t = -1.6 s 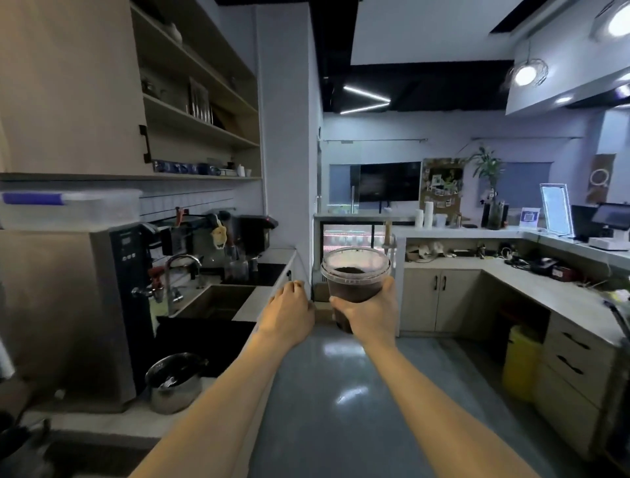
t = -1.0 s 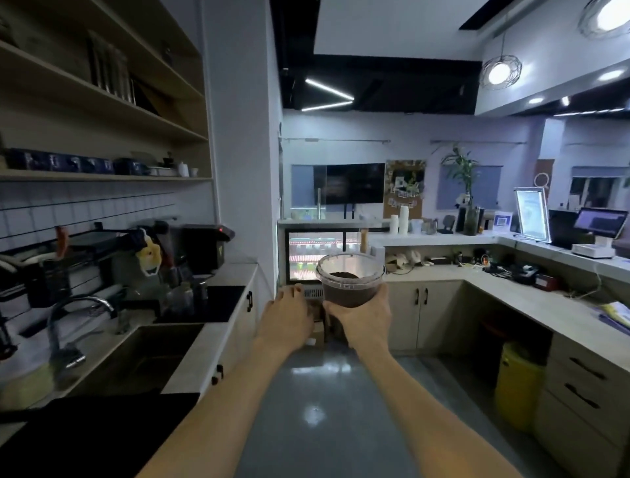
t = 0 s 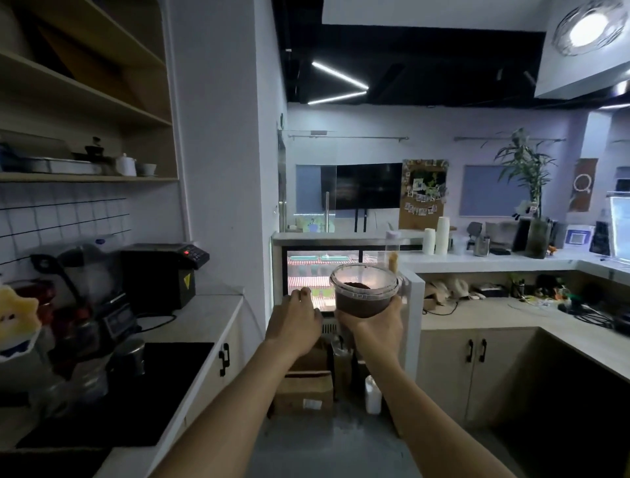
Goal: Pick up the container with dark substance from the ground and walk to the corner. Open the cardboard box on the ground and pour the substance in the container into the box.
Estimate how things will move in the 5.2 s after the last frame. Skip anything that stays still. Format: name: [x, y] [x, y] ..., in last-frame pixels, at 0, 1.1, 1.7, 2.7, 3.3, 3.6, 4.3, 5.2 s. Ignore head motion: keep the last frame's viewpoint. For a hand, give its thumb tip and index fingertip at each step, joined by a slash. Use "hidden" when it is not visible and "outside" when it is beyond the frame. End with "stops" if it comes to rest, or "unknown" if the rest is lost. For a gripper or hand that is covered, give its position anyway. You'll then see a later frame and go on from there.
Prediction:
clear plastic container: [363, 297] [346, 236] [332, 247] [348, 343] [347, 383] [348, 392] [348, 398] [343, 392]
left hand: [319, 308]/[310, 289] [328, 243]/[322, 238] [317, 252]/[315, 249] [333, 346]/[331, 346] [335, 377]/[335, 375] [337, 377]/[338, 376] [335, 379]/[335, 378] [314, 372]/[313, 369]
right hand: [335, 315]/[378, 289] [335, 242]/[352, 235] [323, 251]/[337, 247] [339, 343]/[352, 340] [338, 384]/[350, 381] [339, 393]/[352, 390] [337, 400]/[353, 397] [317, 373]/[317, 373]

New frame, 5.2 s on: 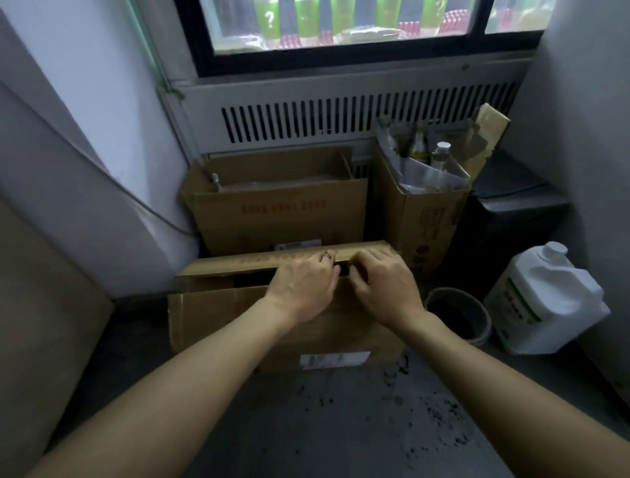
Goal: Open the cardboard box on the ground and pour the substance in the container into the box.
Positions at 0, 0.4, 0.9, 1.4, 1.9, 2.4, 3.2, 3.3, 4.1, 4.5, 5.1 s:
clear plastic container: [458, 317] [458, 317] [458, 317] [458, 317] [458, 317] [458, 317] [458, 317] [458, 317] [462, 319] [488, 321] [507, 257]
cardboard box with red-printed top flaps: [290, 310] [293, 313] [296, 318] [296, 307] [290, 317] [288, 305] [292, 303] [295, 304] [300, 302] [299, 303] [295, 308]
left hand: [339, 264]/[333, 251] [318, 262]/[312, 271] [318, 281]/[322, 267] [305, 246]/[308, 213] [311, 269]/[310, 238] [327, 263]/[328, 233] [430, 299]/[428, 289] [431, 299]/[427, 288] [431, 299]/[428, 289] [432, 301]/[426, 290] [419, 295]/[413, 276]
right hand: [352, 265]/[352, 266] [319, 302]/[321, 300] [309, 364]/[307, 342] [311, 370]/[305, 344] [290, 321]/[296, 313] [334, 270]/[338, 267] [469, 297]/[469, 284] [488, 316]/[494, 296] [424, 330]/[475, 314] [454, 326]/[503, 314] [466, 267]/[525, 246]

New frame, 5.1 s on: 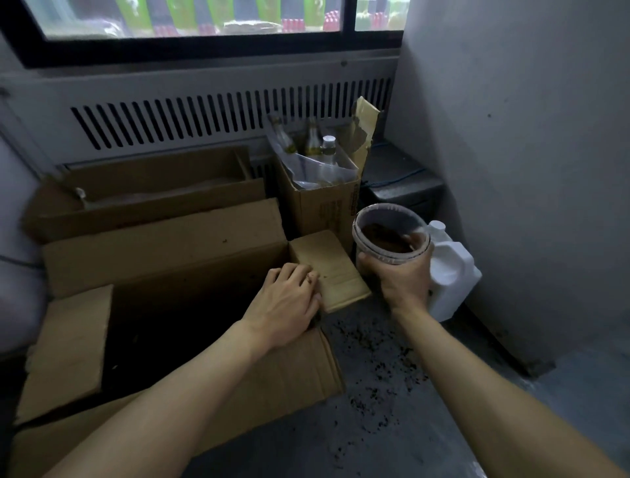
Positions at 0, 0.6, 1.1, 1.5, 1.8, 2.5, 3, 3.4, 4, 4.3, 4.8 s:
clear plastic container: [390, 241] [298, 218] [259, 240] [266, 254] [273, 258] [263, 267] [257, 273] [264, 316] [262, 316] [262, 288] [342, 235]
left hand: [319, 292]/[315, 273] [269, 291]/[265, 267] [235, 298]/[228, 279] [232, 306]/[225, 289] [233, 308]/[226, 291] [236, 309]/[230, 291] [234, 311]/[227, 293] [218, 313]/[216, 294] [212, 313]/[210, 291] [221, 307]/[219, 285] [282, 286]/[280, 264]
right hand: [359, 257]/[408, 228] [281, 240]/[323, 195] [258, 273]/[280, 208] [270, 277]/[273, 221] [291, 276]/[275, 226] [280, 280]/[249, 245] [279, 279]/[248, 241] [268, 333]/[270, 288] [259, 331]/[270, 293] [255, 303]/[274, 258] [331, 246]/[372, 205]

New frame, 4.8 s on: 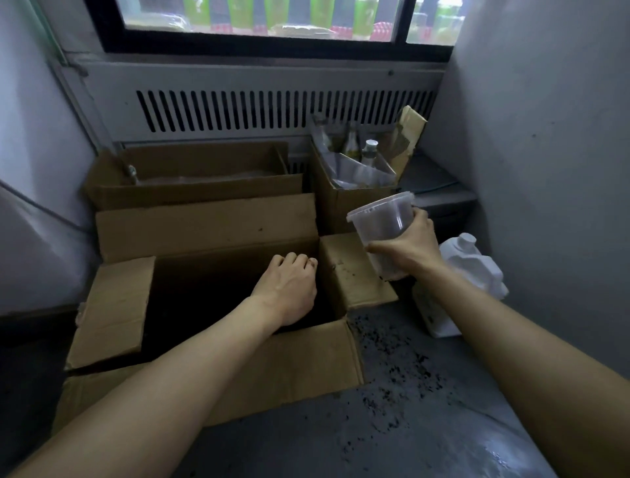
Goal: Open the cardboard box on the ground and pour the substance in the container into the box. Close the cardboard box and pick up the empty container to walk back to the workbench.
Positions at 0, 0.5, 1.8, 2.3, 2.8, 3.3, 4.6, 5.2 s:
clear plastic container: [385, 233] [420, 273] [404, 320] stops
cardboard box with red-printed top flaps: [217, 310] [217, 310] [217, 310] [221, 308] [217, 310] [225, 313] [231, 303] [234, 305]
left hand: [315, 277]/[314, 257] [341, 284]/[343, 261] [341, 289]/[338, 262] [329, 286]/[327, 265] [293, 281]/[292, 260] [255, 289]/[254, 272] [207, 228]/[209, 198] [225, 217]/[212, 189]
right hand: [365, 245]/[409, 210] [388, 279]/[435, 266] [446, 350]/[440, 335] [379, 257]/[388, 249] [304, 247]/[309, 249] [269, 316]/[280, 294] [233, 292]/[242, 300] [230, 294]/[242, 304]

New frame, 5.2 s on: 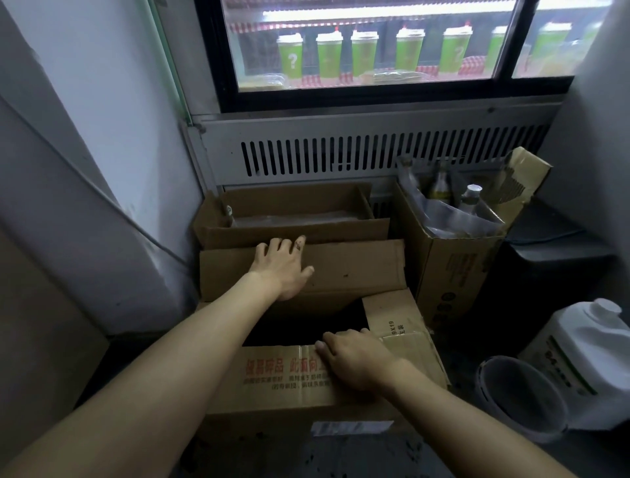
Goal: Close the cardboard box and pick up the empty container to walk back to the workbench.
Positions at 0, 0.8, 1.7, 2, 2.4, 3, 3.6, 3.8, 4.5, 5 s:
clear plastic container: [519, 399] [519, 399] [519, 399] [519, 399] [519, 399] [519, 399] [537, 411] [532, 404] [582, 250] hidden
cardboard box with red-printed top flaps: [310, 350] [307, 355] [307, 357] [305, 358] [297, 358] stops
left hand: [312, 263]/[300, 233] [321, 334]/[315, 301] [334, 370]/[323, 315] [336, 418]/[322, 323] [385, 375]/[366, 313] [499, 380]/[485, 327] [483, 374]/[485, 342] [491, 384]/[483, 346] [490, 252]/[484, 233] unknown
right hand: [314, 345]/[325, 357] [336, 320]/[345, 290] [330, 356]/[332, 309] [325, 405]/[330, 320] [375, 330]/[382, 301] [580, 401]/[571, 378] [479, 426]/[554, 406] [473, 409]/[545, 394] [505, 281]/[585, 268] unknown

